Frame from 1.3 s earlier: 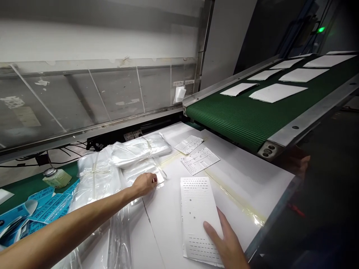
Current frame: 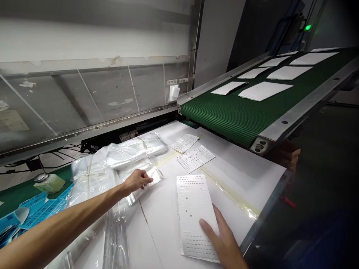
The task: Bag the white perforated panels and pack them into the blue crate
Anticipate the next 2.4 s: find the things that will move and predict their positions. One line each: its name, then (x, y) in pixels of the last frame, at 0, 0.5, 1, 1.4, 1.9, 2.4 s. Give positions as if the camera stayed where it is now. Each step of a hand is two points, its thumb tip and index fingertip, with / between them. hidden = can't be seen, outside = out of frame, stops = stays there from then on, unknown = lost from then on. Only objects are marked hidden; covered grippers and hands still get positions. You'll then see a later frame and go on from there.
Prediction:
white perforated panel: (197, 216) (190, 205) (154, 204) (154, 204) (158, 188) (206, 188)
clear plastic bag: (142, 184) (142, 182) (125, 178) (120, 168) (152, 219) (156, 212)
left hand: (154, 178)/(147, 181) (146, 173)/(144, 174) (127, 152)/(126, 158) (116, 134)/(113, 143) (165, 184)/(160, 192) (163, 180)/(162, 183)
right hand: (205, 215)/(205, 201) (195, 200)/(193, 189) (158, 199)/(159, 190) (160, 198)/(163, 181) (163, 194)/(159, 185) (212, 192)/(206, 180)

